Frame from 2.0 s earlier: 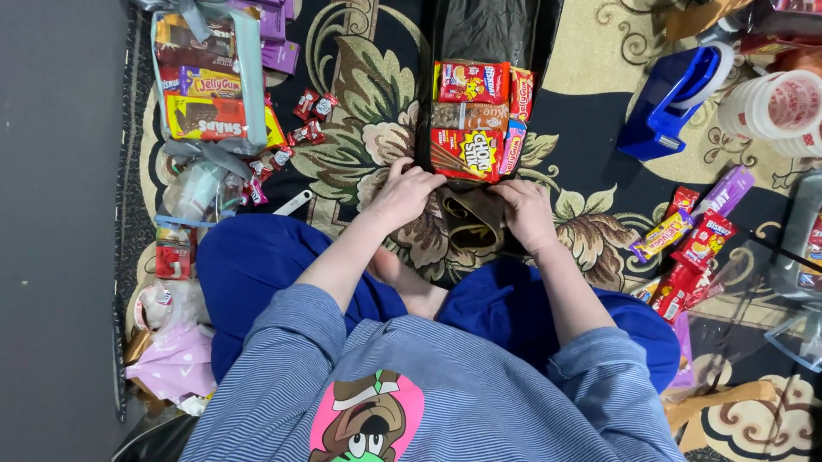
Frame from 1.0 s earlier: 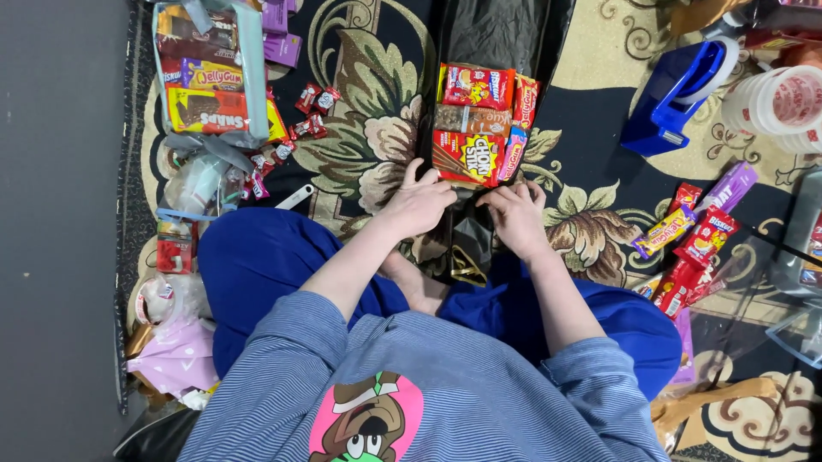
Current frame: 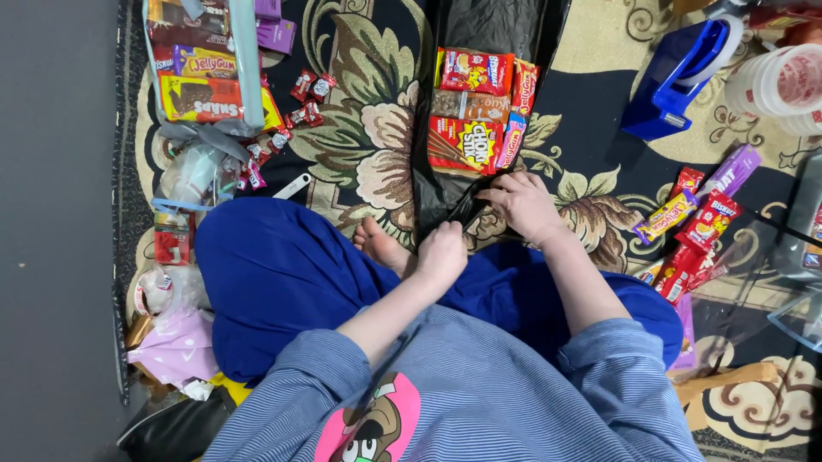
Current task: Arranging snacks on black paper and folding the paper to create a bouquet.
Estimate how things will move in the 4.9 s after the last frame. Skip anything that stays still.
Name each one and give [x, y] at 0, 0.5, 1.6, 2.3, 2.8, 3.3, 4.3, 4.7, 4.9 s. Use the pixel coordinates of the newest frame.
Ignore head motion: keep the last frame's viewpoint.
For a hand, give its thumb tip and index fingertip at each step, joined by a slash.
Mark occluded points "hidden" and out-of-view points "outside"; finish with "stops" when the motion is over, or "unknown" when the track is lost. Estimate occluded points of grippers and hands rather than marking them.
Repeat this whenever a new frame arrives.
left hand: [461, 241]/[456, 236] [441, 232]/[446, 229] [429, 227]/[426, 228] [422, 209]/[422, 205] [423, 200]/[432, 199] [431, 183]/[438, 184] [434, 173]/[435, 172] [434, 170]/[437, 167] [438, 169]/[438, 165]
right hand: [490, 205]/[485, 197] [482, 200]/[491, 195] [484, 207]/[483, 201] [415, 239]/[439, 227] [440, 248]/[452, 242] [437, 242]/[451, 233] [467, 252]/[493, 246] [466, 227]/[475, 220] [465, 229]/[467, 225]

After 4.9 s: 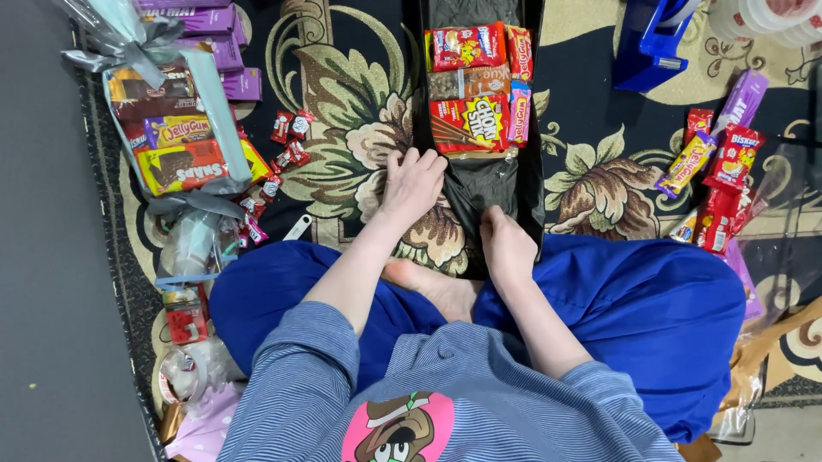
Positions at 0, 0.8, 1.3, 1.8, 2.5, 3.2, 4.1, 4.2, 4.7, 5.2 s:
left hand: [442, 173]/[442, 168] [473, 234]/[464, 199] [468, 240]/[465, 195] [470, 235]/[469, 193] [468, 239]/[479, 202] [477, 224]/[483, 198] [496, 174]/[496, 173] [493, 177]/[495, 173] [476, 235]/[461, 220] [440, 203]/[447, 198]
right hand: [486, 227]/[488, 223] [521, 212]/[531, 201] [492, 223]/[489, 208] [479, 239]/[479, 211] [514, 178]/[508, 162] [502, 207]/[511, 202] [513, 182]/[504, 166] [504, 176]/[499, 164] [497, 169]/[502, 164] [504, 185]/[497, 180]

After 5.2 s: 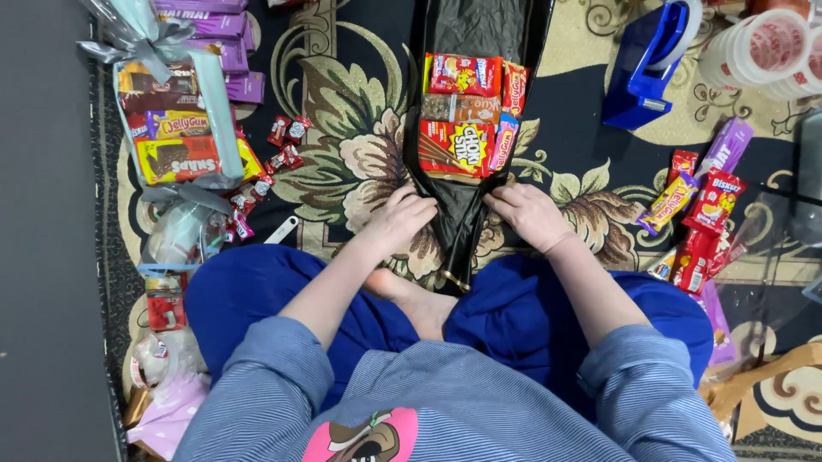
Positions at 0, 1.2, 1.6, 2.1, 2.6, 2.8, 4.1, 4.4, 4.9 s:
black paper with snack bundle: [467, 123] [466, 115] [467, 117] [467, 119] [467, 119] [470, 120] [450, 160] [436, 177] [429, 188]
left hand: [428, 215]/[436, 211] [424, 198]/[434, 193] [427, 190]/[441, 197] [413, 180]/[410, 174] [409, 187]/[396, 164] [416, 194]/[412, 184] [361, 197]/[362, 200] [342, 182]/[341, 189] [336, 165]/[335, 169]
right hand: [492, 203]/[486, 198] [487, 203]/[476, 197] [473, 207]/[460, 204] [445, 218]/[438, 206] [436, 212]/[433, 207] [438, 208]/[439, 200] [508, 140]/[500, 134] [518, 130]/[510, 115] [507, 174]/[493, 164]

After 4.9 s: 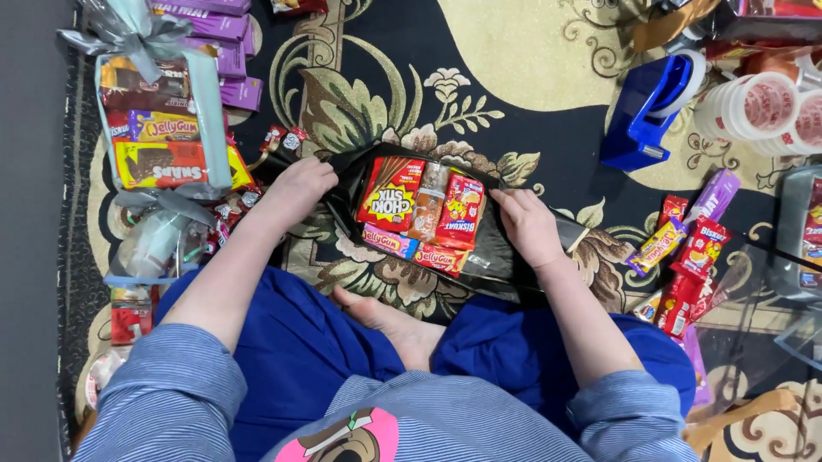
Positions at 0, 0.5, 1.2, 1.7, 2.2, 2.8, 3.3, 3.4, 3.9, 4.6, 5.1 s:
black paper with snack bundle: [425, 213] [421, 208] [417, 201] [417, 199] stops
left hand: [331, 181]/[330, 186] [356, 171]/[374, 158] [478, 219]/[482, 187] [467, 255]/[483, 191] [463, 248]/[481, 191] [461, 241]/[480, 192] [461, 245]/[480, 192] [463, 244]/[480, 191] [463, 240]/[482, 191] [471, 250]/[482, 192] [469, 250]/[480, 193]
right hand: [503, 205]/[490, 194] [493, 210]/[483, 191] [477, 276]/[479, 268] [472, 248]/[481, 237] [505, 250]/[516, 243] [481, 217]/[505, 188] [531, 219]/[542, 201] [486, 255]/[491, 244] [497, 256]/[495, 243] [490, 237]/[505, 236] [487, 259]/[502, 224]

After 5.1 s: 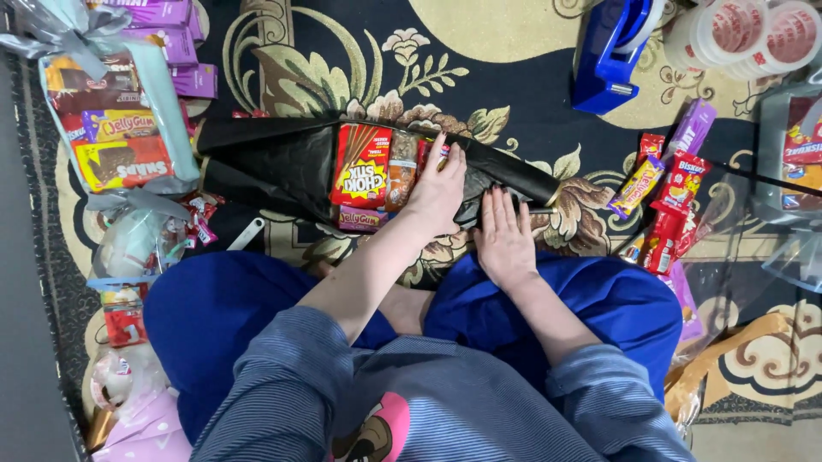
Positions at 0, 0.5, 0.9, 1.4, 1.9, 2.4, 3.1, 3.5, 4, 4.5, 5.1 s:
left hand: [456, 225]/[461, 164] [457, 226]/[463, 163] [458, 226]/[464, 165] [460, 230]/[471, 164] [459, 228]/[467, 166] [460, 227]/[469, 161] [458, 229]/[472, 160] [459, 228]/[472, 160] [461, 225]/[472, 164] [458, 222]/[468, 171] [460, 208]/[469, 172]
right hand: [475, 233]/[487, 194] [496, 192]/[499, 153] [502, 183]/[510, 162] [498, 182]/[495, 152] [481, 172]/[490, 155] [484, 181]/[491, 160] [508, 200]/[518, 181] [520, 205]/[508, 192] [501, 243]/[502, 213] [493, 226]/[509, 222] [466, 195]/[487, 162]

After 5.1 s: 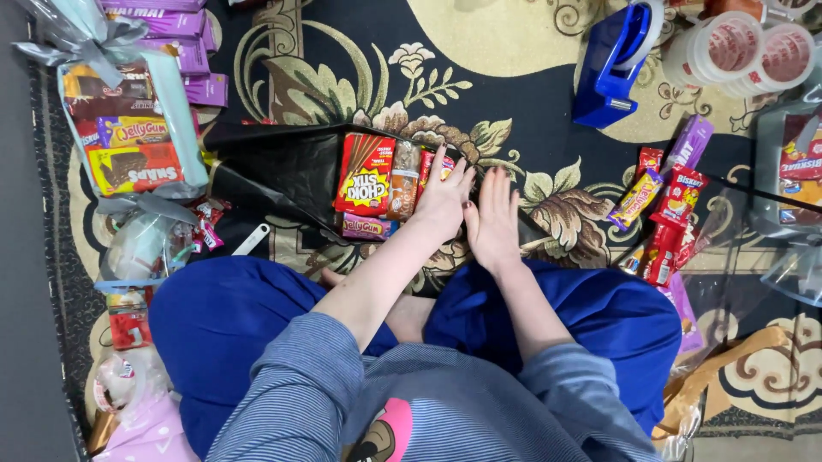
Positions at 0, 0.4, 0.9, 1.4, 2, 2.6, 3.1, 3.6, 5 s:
strip of clear tape: hidden hidden hidden hidden hidden hidden [628, 162] [609, 147] [600, 166]
left hand: [462, 215]/[471, 179] [466, 223]/[470, 180] [341, 185]/[345, 160] [349, 184]/[347, 172] [349, 194]/[347, 179] [351, 205]/[349, 190] [367, 174]/[371, 159] [613, 110]/[598, 123] [603, 64]/[606, 67]
right hand: [468, 202]/[489, 170] [461, 220]/[477, 188] [460, 223]/[478, 189] [459, 224]/[478, 189] [636, 133]/[637, 120] [646, 81]/[648, 86] [634, 185]/[631, 187] [578, 297]/[577, 293] [602, 292]/[598, 289]

